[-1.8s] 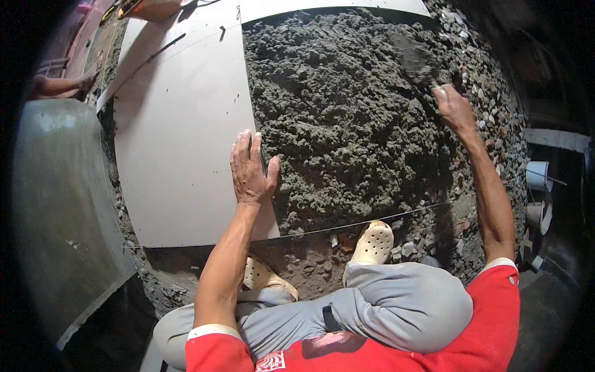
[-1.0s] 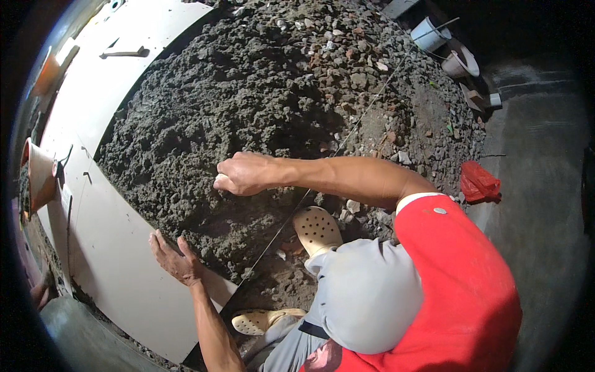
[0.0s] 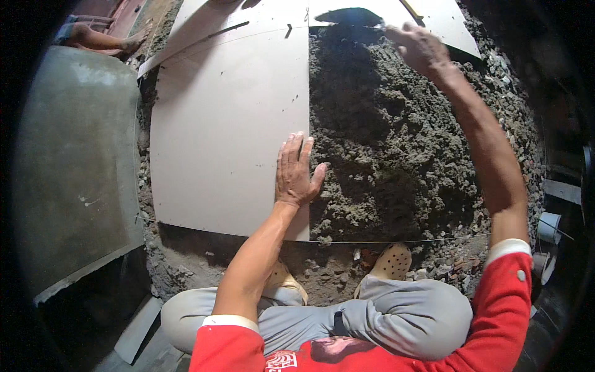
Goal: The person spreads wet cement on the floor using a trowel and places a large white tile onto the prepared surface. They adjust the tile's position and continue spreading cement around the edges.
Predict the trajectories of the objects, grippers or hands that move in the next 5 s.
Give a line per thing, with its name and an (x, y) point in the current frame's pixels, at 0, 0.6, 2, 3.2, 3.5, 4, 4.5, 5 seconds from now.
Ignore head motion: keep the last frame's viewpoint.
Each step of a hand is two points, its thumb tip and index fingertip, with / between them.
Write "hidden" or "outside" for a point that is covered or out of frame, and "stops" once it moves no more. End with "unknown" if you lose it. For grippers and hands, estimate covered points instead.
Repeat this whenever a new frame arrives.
metal trowel with wooden handle: (370, 30) (361, 68) (407, 43) (413, 130) (398, 140) (402, 120) (375, 105) (361, 65)
right hand: (395, 38)/(385, 26) (376, 79)/(380, 85) (426, 61)/(428, 52) (407, 164)/(415, 155) (385, 178)/(396, 169) (417, 163)/(422, 151) (400, 117)/(410, 112) (375, 66)/(391, 73)

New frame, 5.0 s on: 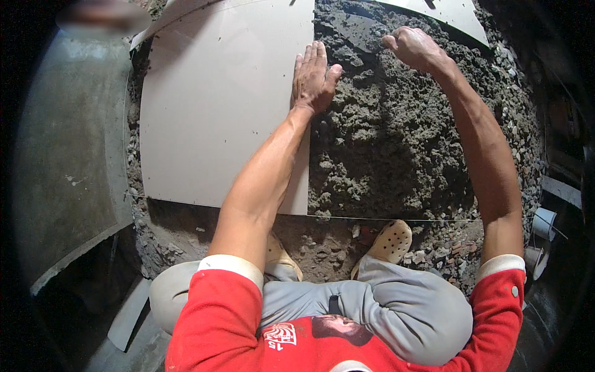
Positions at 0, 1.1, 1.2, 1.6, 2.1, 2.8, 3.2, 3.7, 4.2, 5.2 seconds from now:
metal trowel with wooden handle: (368, 35) (405, 160) (406, 130) (379, 161) (430, 176) (374, 220) (376, 206) (366, 201) (380, 93) (419, 35)
left hand: (339, 66)/(317, 42) (317, 160)/(312, 125) (311, 156)/(302, 122) (316, 195)/(319, 161) (312, 223)/(329, 198) (305, 238)/(323, 222) (303, 230)/(318, 213) (300, 217)/(311, 206) (316, 145)/(317, 120) (319, 136)/(309, 107)
right hand: (383, 37)/(399, 47) (430, 170)/(444, 167) (436, 152)/(445, 146) (400, 195)/(402, 186) (427, 216)/(432, 207) (399, 244)/(403, 247) (399, 228)/(406, 224) (394, 217)/(401, 213) (413, 122)/(430, 120) (428, 37)/(445, 45)

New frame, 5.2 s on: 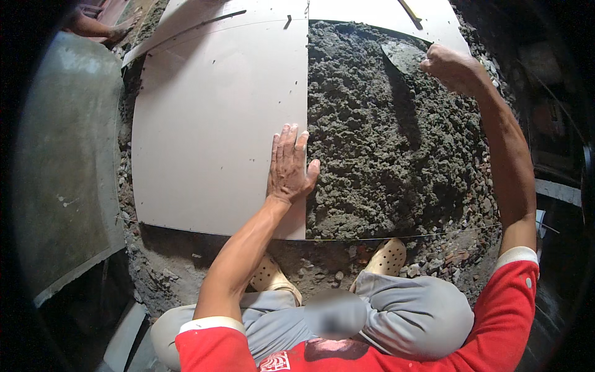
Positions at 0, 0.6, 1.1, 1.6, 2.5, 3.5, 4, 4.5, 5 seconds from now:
metal trowel with wooden handle: (409, 59) (398, 64) (363, 111) (363, 42) (372, 219) (442, 189) (445, 177) (471, 145) (427, 75)
left hand: (314, 162)/(304, 133) (311, 161)/(302, 133) (311, 159)/(300, 129) (313, 160)/(302, 130) (309, 166)/(313, 141) (322, 202)/(339, 177) (340, 191)/(356, 169) (330, 172)/(342, 148) (306, 176)/(311, 150)
right hand: (417, 60)/(433, 67) (414, 75)/(422, 82) (389, 117)/(399, 123) (383, 56)/(385, 55) (407, 223)/(413, 221) (448, 214)/(455, 212) (451, 206)/(457, 202) (472, 167)/(474, 170) (426, 87)/(430, 99)

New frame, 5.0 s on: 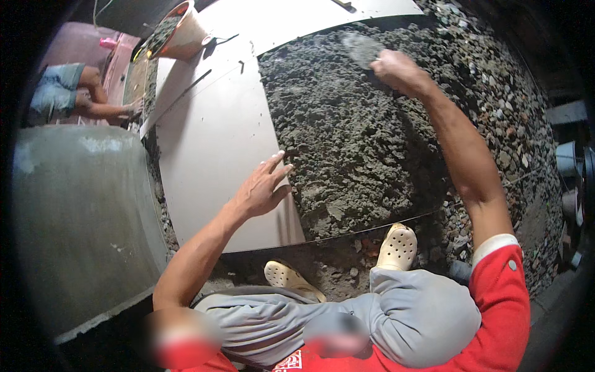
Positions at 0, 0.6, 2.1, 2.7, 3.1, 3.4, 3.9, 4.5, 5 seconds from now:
metal trowel with wooden handle: (365, 54) (324, 39) (429, 101) (427, 114) stops
left hand: (288, 187)/(288, 165) (274, 168)/(266, 141) (219, 141)/(200, 138) (216, 174)/(224, 178) (195, 230)/(232, 196) (127, 278)/(143, 272) (164, 337)/(175, 344) (198, 358)/(202, 353) outside/(213, 371)
right hand: (372, 65)/(384, 74) (336, 35)/(348, 40) (439, 127)/(447, 128) (461, 184)/(468, 170) (221, 304)/(209, 240) (191, 121)/(215, 112) (129, 55)/(133, 49) (140, 42)/(140, 36) (111, 52)/(125, 25)

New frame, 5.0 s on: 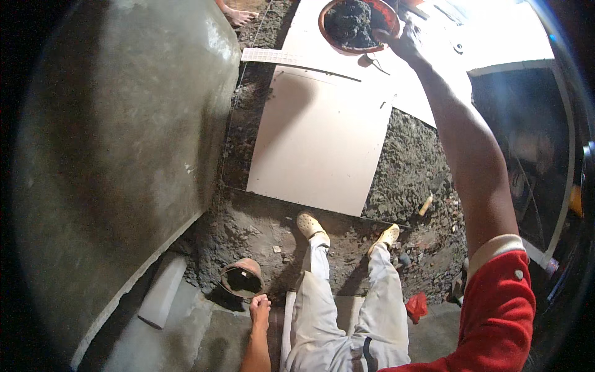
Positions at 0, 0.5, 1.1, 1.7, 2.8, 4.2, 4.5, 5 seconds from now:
metal trowel with wooden handle: (432, 193) (432, 193) (432, 193) (432, 193) (445, 222) (469, 201) (468, 203) (471, 230)
orange bucket with yellow handle: (358, 25) (341, 77) (382, 228) (394, 249) (409, 244) (408, 208) (421, 201) (440, 225)
left hand: (266, 299)/(265, 296) (254, 299)/(254, 297) (253, 294)/(254, 291) (413, 269)/(415, 281) (430, 261)/(431, 273) (399, 200)/(404, 201) (435, 191)/(421, 196) (469, 225)/(459, 215)
right hand: (371, 34)/(382, 15) (426, 72)/(440, 54) (406, 243)/(407, 257) (411, 296)/(410, 286) (434, 249)/(432, 247) (460, 215)/(460, 217) (458, 207)/(457, 208) (458, 236)/(454, 232)

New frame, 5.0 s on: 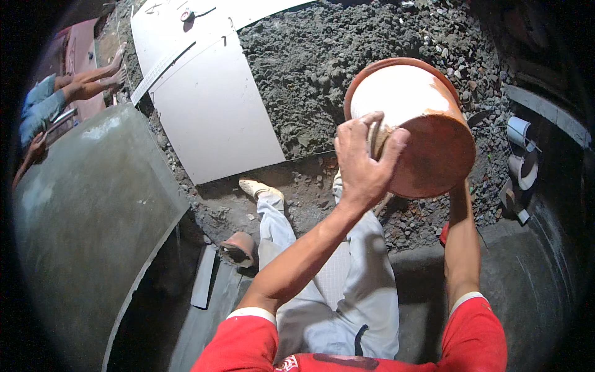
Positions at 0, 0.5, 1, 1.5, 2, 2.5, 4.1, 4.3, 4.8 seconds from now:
metal trowel with wooden handle: (476, 119) (465, 165) (282, 188) (320, 194) (279, 179) (309, 177) (448, 100) (451, 108) (301, 106)
orange bucket with yellow handle: (411, 127) (358, 147) (318, 164) (289, 155) (279, 145) (268, 142) (319, 121) (357, 98) (302, 153)
left hand: (397, 128)/(370, 114) (272, 137)/(287, 125) (325, 206)/(321, 196) (263, 187)/(263, 185) (225, 184)/(225, 172) (216, 175)/(217, 167) (184, 148)/(193, 129) (277, 113)/(270, 86) (198, 171)/(203, 160)
right hand: (456, 136)/(446, 131) (454, 181)/(449, 180) (288, 218)/(296, 207) (345, 231)/(349, 218) (300, 198)/(308, 190) (315, 196)/(321, 188) (391, 125)/(388, 113) (396, 129)/(403, 117) (294, 170)/(305, 166)

